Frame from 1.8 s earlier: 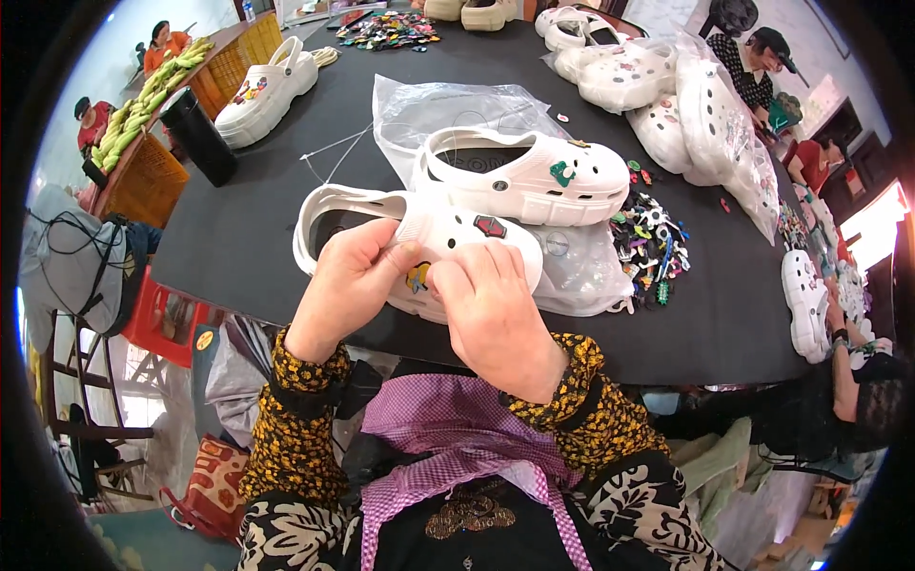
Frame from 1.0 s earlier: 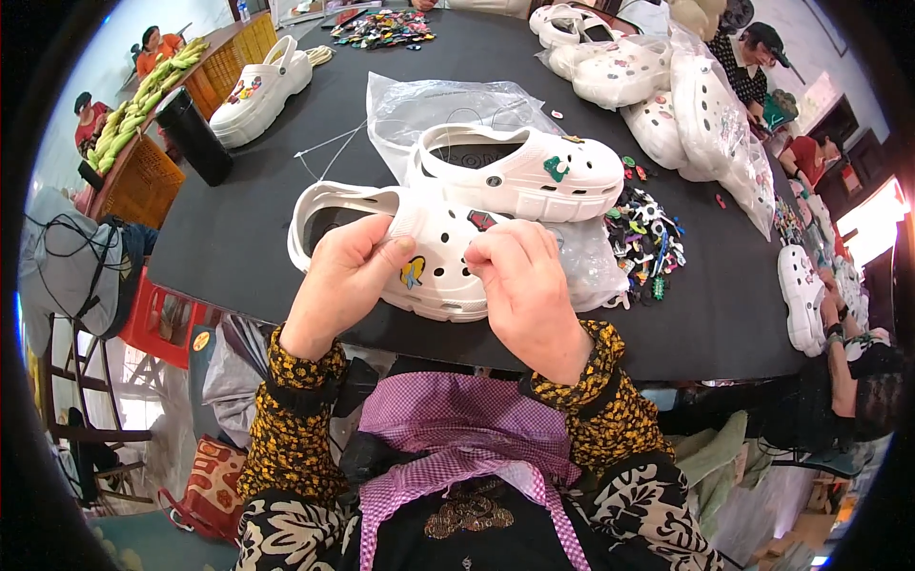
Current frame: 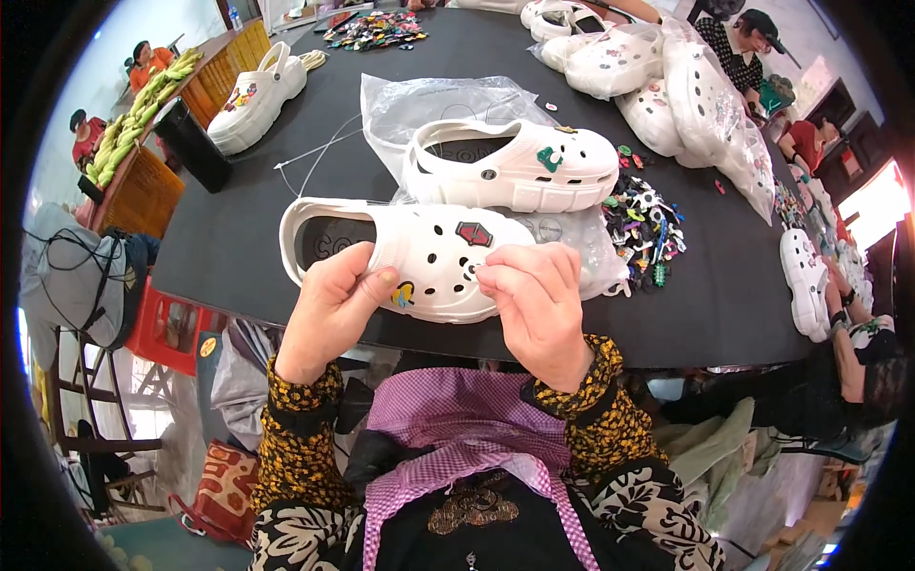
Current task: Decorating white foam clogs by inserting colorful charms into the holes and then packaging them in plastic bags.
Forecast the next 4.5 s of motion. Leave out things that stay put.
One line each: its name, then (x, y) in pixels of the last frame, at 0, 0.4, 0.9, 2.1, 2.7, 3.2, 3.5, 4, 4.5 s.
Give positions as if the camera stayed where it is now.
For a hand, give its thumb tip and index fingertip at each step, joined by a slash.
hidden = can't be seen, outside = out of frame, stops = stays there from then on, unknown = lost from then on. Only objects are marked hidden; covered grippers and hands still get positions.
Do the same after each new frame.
panda charm: (472, 270) (464, 295) (460, 317) hidden (469, 270) (470, 269) (471, 268) (466, 270) (461, 274)
left hand: (393, 270)/(389, 276) (385, 292)/(384, 289) (383, 316)/(385, 299) (398, 247)/(404, 242) (392, 255)/(396, 251) stops
right hand: (488, 290)/(485, 273) (488, 316)/(478, 298) (482, 338)/(474, 318) unknown

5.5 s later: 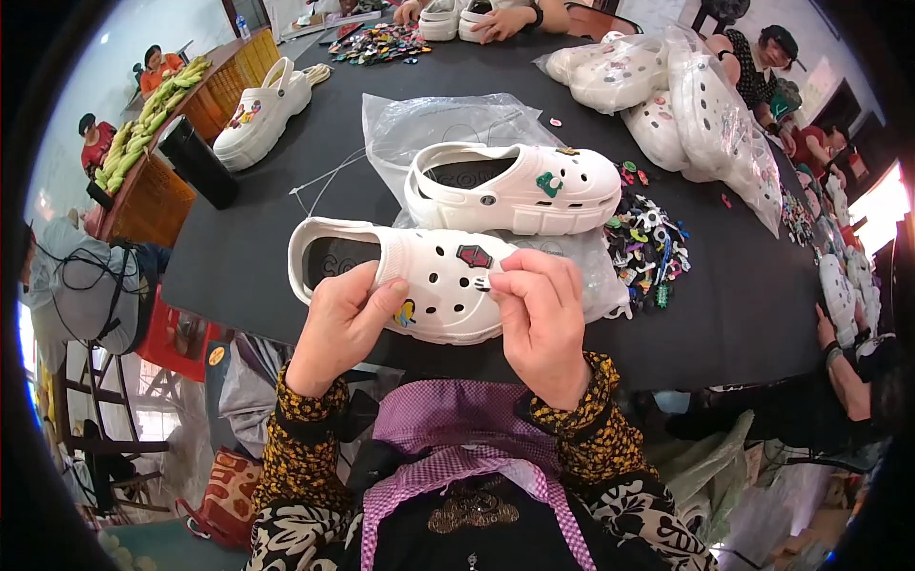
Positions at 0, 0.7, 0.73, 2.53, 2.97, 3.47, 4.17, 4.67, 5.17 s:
panda charm: (482, 284) (464, 283) (465, 283) (471, 284) (443, 276) (433, 270) (430, 274) (438, 267) (421, 279)
left hand: (402, 281)/(405, 280) (403, 284)/(402, 286) (404, 284)/(402, 286) (359, 280)/(375, 250) (390, 284)/(401, 258) (394, 283)/(406, 264) (398, 286)/(402, 270) (393, 272)/(404, 257) (378, 289)/(391, 275)
right hand: (494, 295)/(497, 280) (478, 310)/(472, 293) (479, 310)/(472, 295) (491, 308)/(485, 292) (466, 283)/(464, 274) (458, 303)/(446, 277) (459, 324)/(440, 280) (483, 313)/(455, 291) (563, 313)/(547, 299)

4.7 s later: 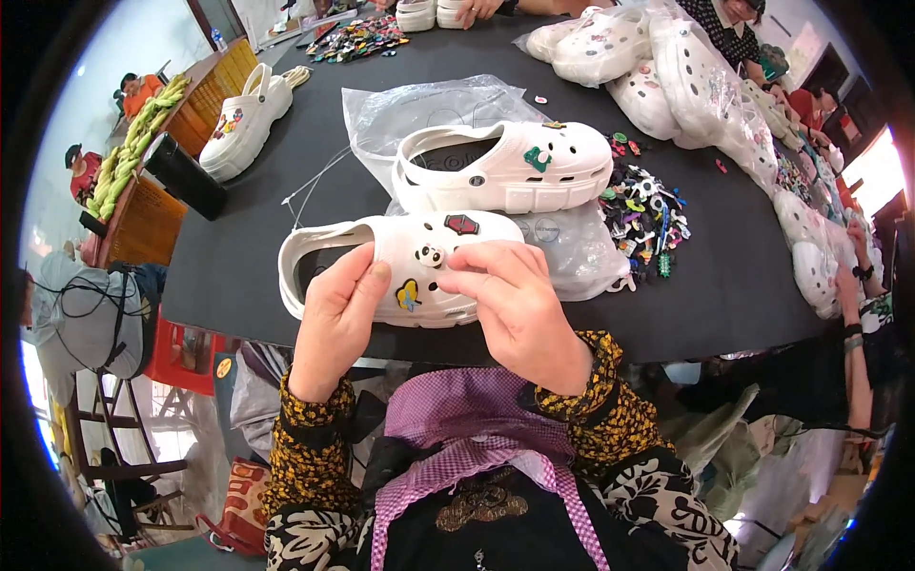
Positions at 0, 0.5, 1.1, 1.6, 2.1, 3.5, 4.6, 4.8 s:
white clog with yellow and red charms: (402, 266) (402, 270) (456, 249) (457, 255) (451, 256) (438, 257) (451, 270) (446, 268)
white clog with green charm: (503, 168) (503, 168) (503, 168) (503, 168) (503, 168) (503, 168) (495, 146) (492, 152)
panda charm: (429, 256) (429, 274) (498, 229) (514, 240) (514, 232) (498, 228) hidden hidden
left hand: (384, 264)/(394, 248) (371, 282)/(383, 268) (420, 238)/(428, 228) (428, 255)/(434, 243) (419, 254)/(428, 243) (406, 247)/(417, 237) (428, 276)/(424, 262) (399, 272)/(400, 248)
right hand: (479, 298)/(447, 277) (560, 290)/(542, 276) (760, 243)/(761, 213) (767, 253)/(752, 237) (789, 301)/(773, 303) (840, 320)/(849, 321) (474, 263)/(453, 230) (470, 264)/(467, 217)

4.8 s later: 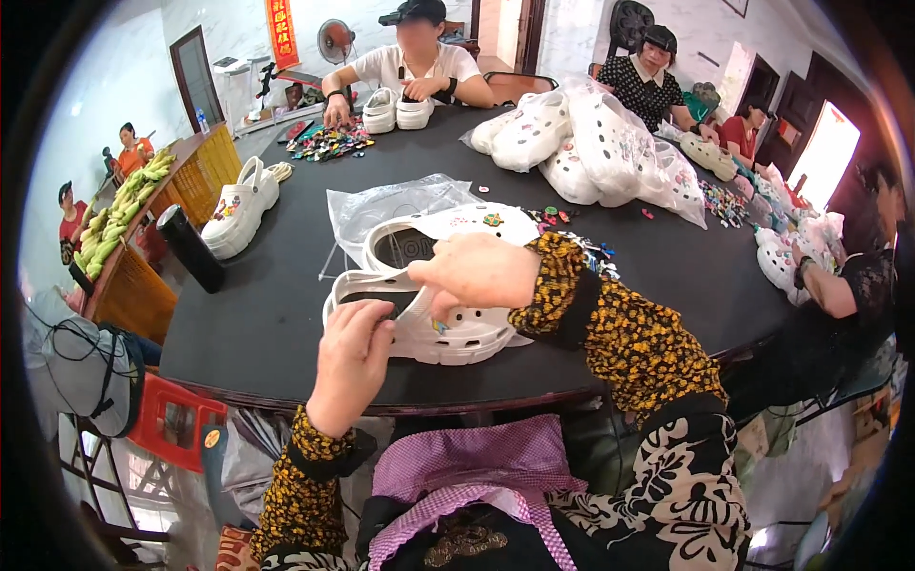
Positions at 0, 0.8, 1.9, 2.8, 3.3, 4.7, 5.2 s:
white clog with yellow and red charms: (422, 321) (599, 301) (508, 295) stops
white clog with green charm: (450, 233) (631, 231) (486, 228) stops
clear plastic bag with white liner: (396, 207) (440, 265) (319, 246) (495, 287) (486, 287) (480, 287) (488, 268)
left hand: (386, 325)/(387, 307) (429, 336)/(410, 271) (242, 309)/(246, 300) (366, 363)/(379, 332) (364, 312)/(373, 273) (389, 332)/(380, 307) (384, 326)/(381, 291)
right hand: (440, 319)/(435, 283) (647, 311)/(651, 278) (478, 261)/(445, 194) (573, 259)/(572, 244) (590, 284)/(587, 280) (583, 298)/(575, 278) (600, 258)/(605, 236)

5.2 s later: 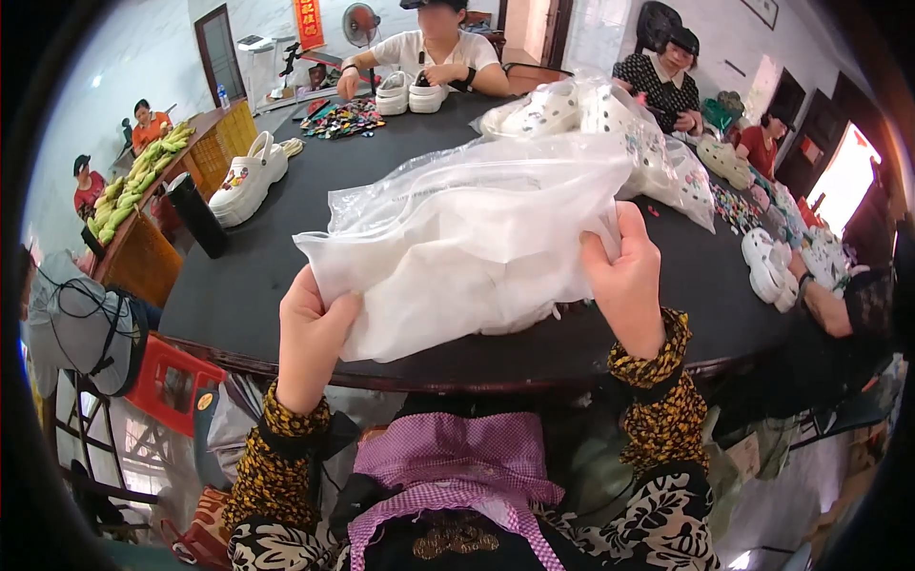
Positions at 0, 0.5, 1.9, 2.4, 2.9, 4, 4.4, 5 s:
clear plastic bag with white liner: (465, 246) (413, 174) (477, 266) (308, 240) (389, 278) (444, 242) (439, 245) (444, 297)
left hand: (354, 294)/(355, 260) (409, 265)/(399, 225) (464, 293)/(458, 209) (288, 237)/(278, 213) (367, 266)/(359, 242) (424, 287)/(381, 184) (403, 291)/(387, 224) (434, 287)/(446, 284)
right hand: (581, 242)/(588, 220) (420, 279)/(394, 201) (484, 268)/(461, 234) (502, 205)/(490, 168) (497, 207)/(485, 183) (462, 245)/(454, 214) (473, 235)/(462, 213) (454, 284)/(434, 246)

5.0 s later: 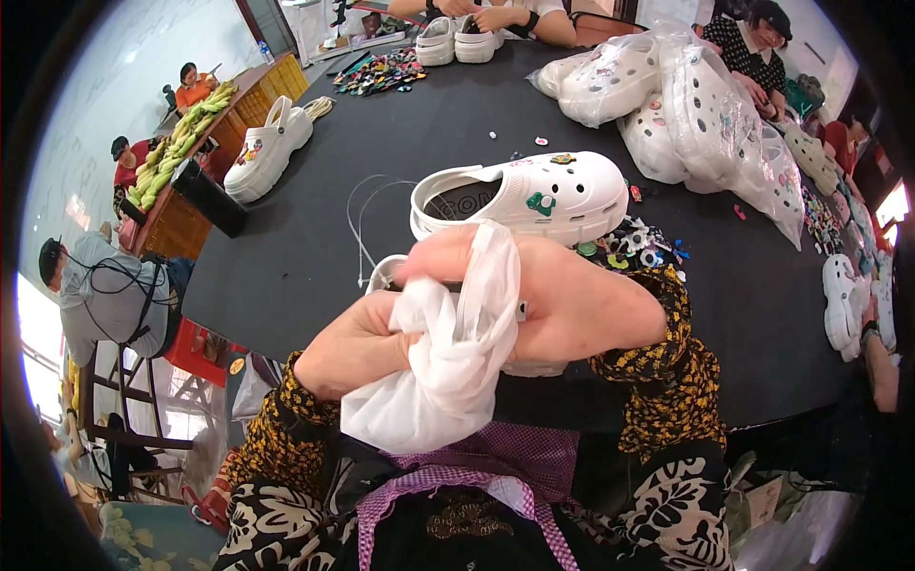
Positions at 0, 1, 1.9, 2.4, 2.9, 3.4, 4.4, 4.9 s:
white clog with yellow and red charms: (480, 324) (480, 324) (480, 324) (480, 324) (488, 322) (495, 320) (514, 320) (504, 319)
panda charm: (532, 303) (532, 303) (532, 303) (532, 303) (538, 316) (541, 322) (566, 317) (574, 317)
clear plastic bag with white liner: (440, 350) (377, 261) (461, 287) (426, 287) (445, 288) (471, 313) hidden (462, 299)
left hand: (431, 331)/(456, 314) (350, 309)/(354, 247) (434, 290)/(447, 281) (415, 319)/(413, 272) (434, 345)/(460, 315) (456, 337)/(484, 321) (476, 381)/(486, 318) (380, 331)/(378, 307)
right hand: (452, 339)/(424, 288) (458, 268)/(445, 202) (483, 211)/(468, 189) (501, 203)/(488, 186) (497, 259)/(514, 259) (505, 267)/(515, 266) (530, 266)/(525, 257) (538, 213)/(534, 200)

